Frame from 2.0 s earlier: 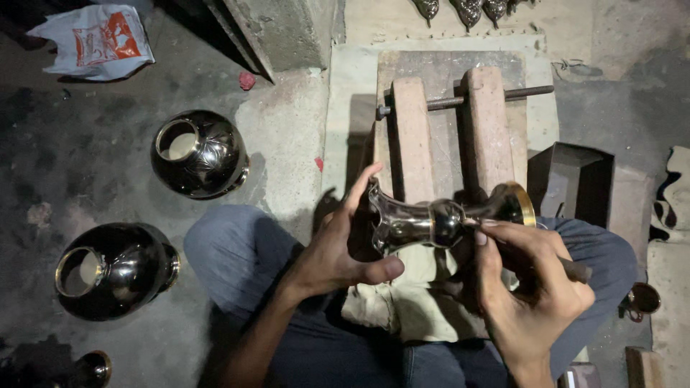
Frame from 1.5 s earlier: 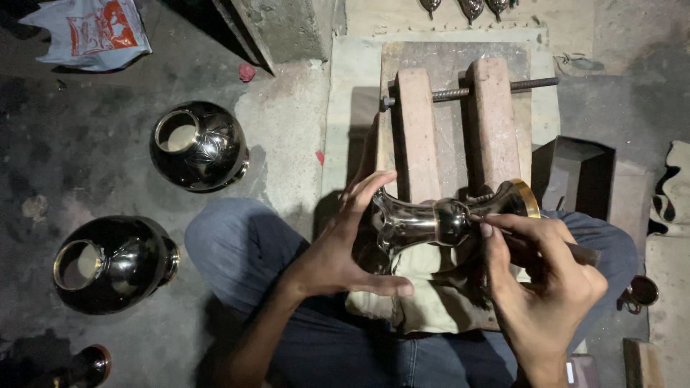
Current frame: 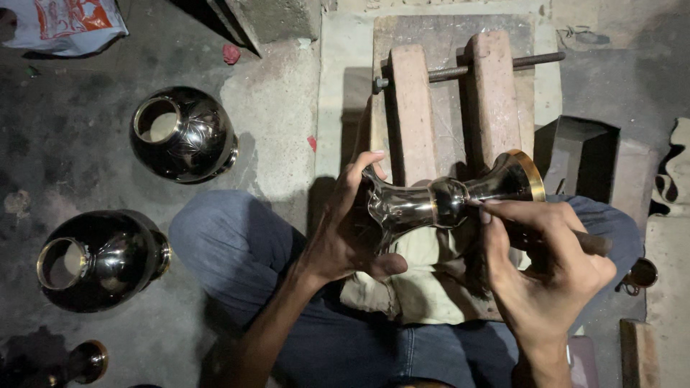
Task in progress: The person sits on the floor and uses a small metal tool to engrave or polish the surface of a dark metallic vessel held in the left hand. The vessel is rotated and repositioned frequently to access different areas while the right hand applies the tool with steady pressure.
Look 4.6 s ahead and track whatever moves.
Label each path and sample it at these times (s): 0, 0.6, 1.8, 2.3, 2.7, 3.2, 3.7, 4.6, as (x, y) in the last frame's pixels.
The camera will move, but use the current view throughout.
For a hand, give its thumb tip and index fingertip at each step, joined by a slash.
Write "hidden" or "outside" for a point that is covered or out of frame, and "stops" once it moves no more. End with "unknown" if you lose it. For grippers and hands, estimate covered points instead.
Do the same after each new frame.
slim metal engraving tool: (539, 224) (540, 227) (541, 229) (541, 225) (547, 219) (545, 221) (544, 225) (564, 230)
left hand: (404, 274)/(374, 159) (403, 264)/(372, 151) (412, 289)/(385, 162) (406, 286)/(378, 161) (413, 283)/(386, 171) (411, 277)/(377, 160) (411, 261)/(373, 156) (400, 243)/(371, 144)
right hand: (494, 213)/(501, 202) (491, 220)/(501, 217) (496, 218)/(508, 211) (498, 215)/(503, 205) (500, 209)/(507, 198) (498, 216)/(507, 206) (494, 220)/(502, 215) (513, 220)/(524, 214)

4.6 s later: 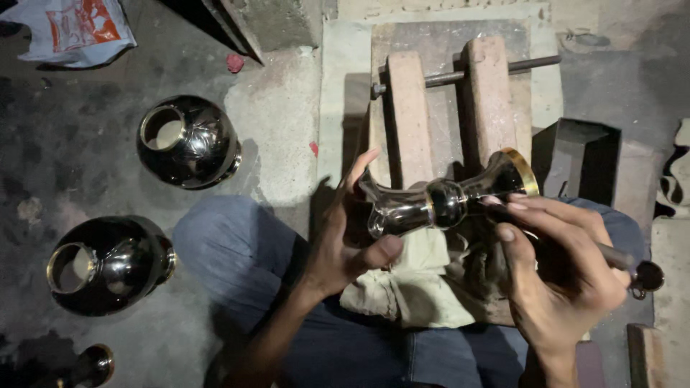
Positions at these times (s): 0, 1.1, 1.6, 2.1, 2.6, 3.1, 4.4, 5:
dark fluted metal vase with gold base: (442, 204) (431, 211) (425, 209) (426, 208) (431, 207) (430, 208) (427, 209) (463, 232)
slim metal engraving tool: (558, 232) (523, 213) (521, 211) (522, 205) (520, 205) (521, 203) (531, 226) (569, 327)
left hand: (396, 245)/(369, 149) (408, 281)/(372, 179) (422, 296)/(393, 176) (404, 293)/(403, 185) (387, 203)/(398, 185) (380, 190)/(395, 183) (372, 197)/(385, 198) (473, 304)/(477, 260)
right hand: (509, 222)/(519, 217) (473, 211)/(477, 199) (479, 211)/(486, 198) (480, 206)/(485, 199) (477, 207)/(480, 198) (479, 207)/(479, 196) (490, 226)/(496, 222) (527, 304)/(544, 295)

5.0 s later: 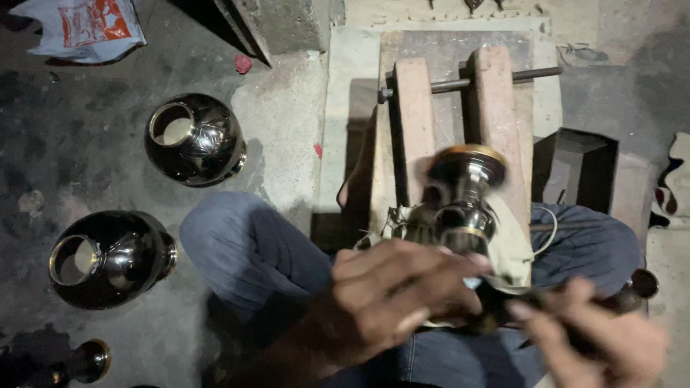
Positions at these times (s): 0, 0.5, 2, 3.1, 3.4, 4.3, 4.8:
dark fluted metal vase with gold base: (466, 232) (493, 216) (513, 190) (512, 190) (511, 189) (511, 190) (520, 190)
slim metal engraving tool: (566, 329) (616, 192) (588, 203) (591, 209) (588, 212) stops
left hand: (474, 301)/(479, 259) (427, 245)/(449, 182) (444, 230)/(459, 180) (450, 239)/(454, 172) (453, 240)/(454, 169) (463, 226)/(440, 155) (460, 245)/(446, 150)
right hand: (525, 306)/(542, 297) (588, 196)/(562, 183) (548, 194)/(556, 179) (546, 200)/(553, 193) (546, 203)/(557, 193) stops

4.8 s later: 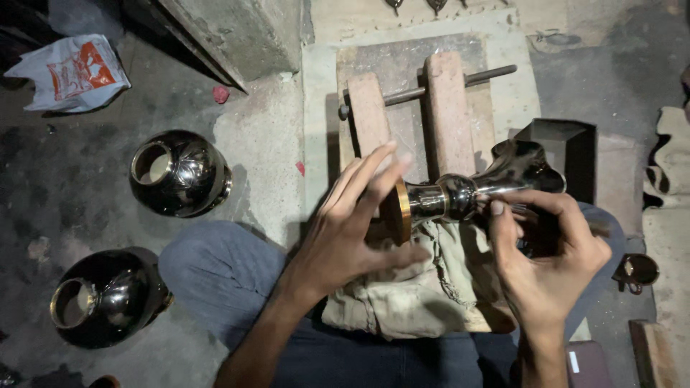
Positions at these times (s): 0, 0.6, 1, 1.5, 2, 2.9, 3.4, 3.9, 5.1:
left hand: (418, 258)/(399, 163) (422, 239)/(404, 173) (426, 245)/(401, 176) (423, 230)/(387, 168) (423, 249)/(406, 177) (421, 232)/(392, 179) (421, 248)/(405, 180) (421, 247)/(395, 171) (422, 239)/(395, 170)
right hand: (505, 204)/(514, 193) (503, 202)/(507, 193) (503, 206)/(508, 198) (501, 210)/(508, 204) (502, 206)/(508, 195) (500, 213)/(506, 208) (501, 210)/(506, 198) (496, 214)/(503, 210) (495, 217)/(501, 206)

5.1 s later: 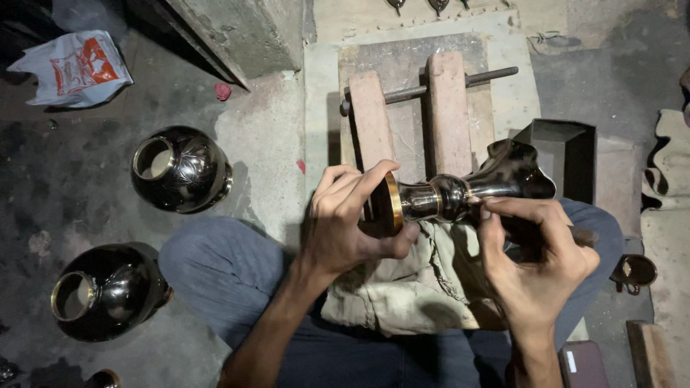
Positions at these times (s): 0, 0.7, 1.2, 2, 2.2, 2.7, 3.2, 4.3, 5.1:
slim metal engraving tool: (534, 219) (535, 216) (536, 218) (536, 223) (534, 228) (532, 216) (531, 195) (536, 190) (535, 201)
left hand: (419, 235)/(394, 167) (414, 244)/(405, 174) (420, 247)/(398, 173) (419, 238)/(396, 172) (417, 234)/(395, 169) (414, 241)/(412, 207) (411, 238)/(413, 217) (419, 238)/(413, 210) (421, 241)/(415, 207)
right hand: (492, 214)/(498, 204) (491, 205)/(498, 203) (491, 208)/(498, 204) (492, 214)/(500, 208) (494, 218)/(500, 213) (488, 214)/(502, 200) (487, 197)/(493, 180) (496, 199)/(492, 185) (494, 204)/(493, 192)

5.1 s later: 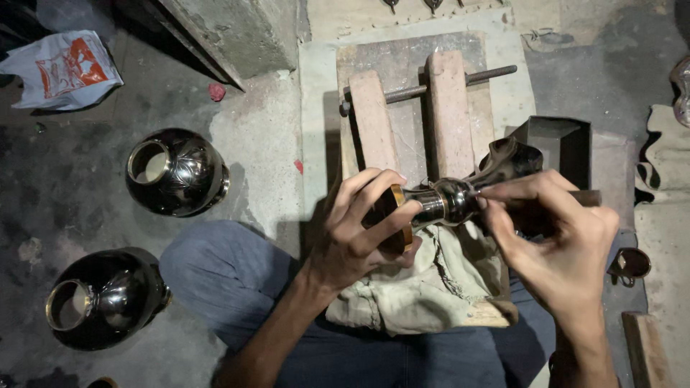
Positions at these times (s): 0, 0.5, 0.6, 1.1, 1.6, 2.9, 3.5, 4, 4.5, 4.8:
slim metal engraving tool: (536, 197) (537, 200) (539, 204) (539, 208) (537, 200) (537, 213) (534, 202) (537, 211) (536, 203) (537, 209)
left hand: (422, 239)/(417, 206) (420, 238)/(413, 200) (424, 241)/(414, 198) (428, 246)/(414, 194) (425, 246)/(412, 189) (423, 235)/(396, 187) (418, 243)/(413, 195) (422, 248)/(407, 185) stops

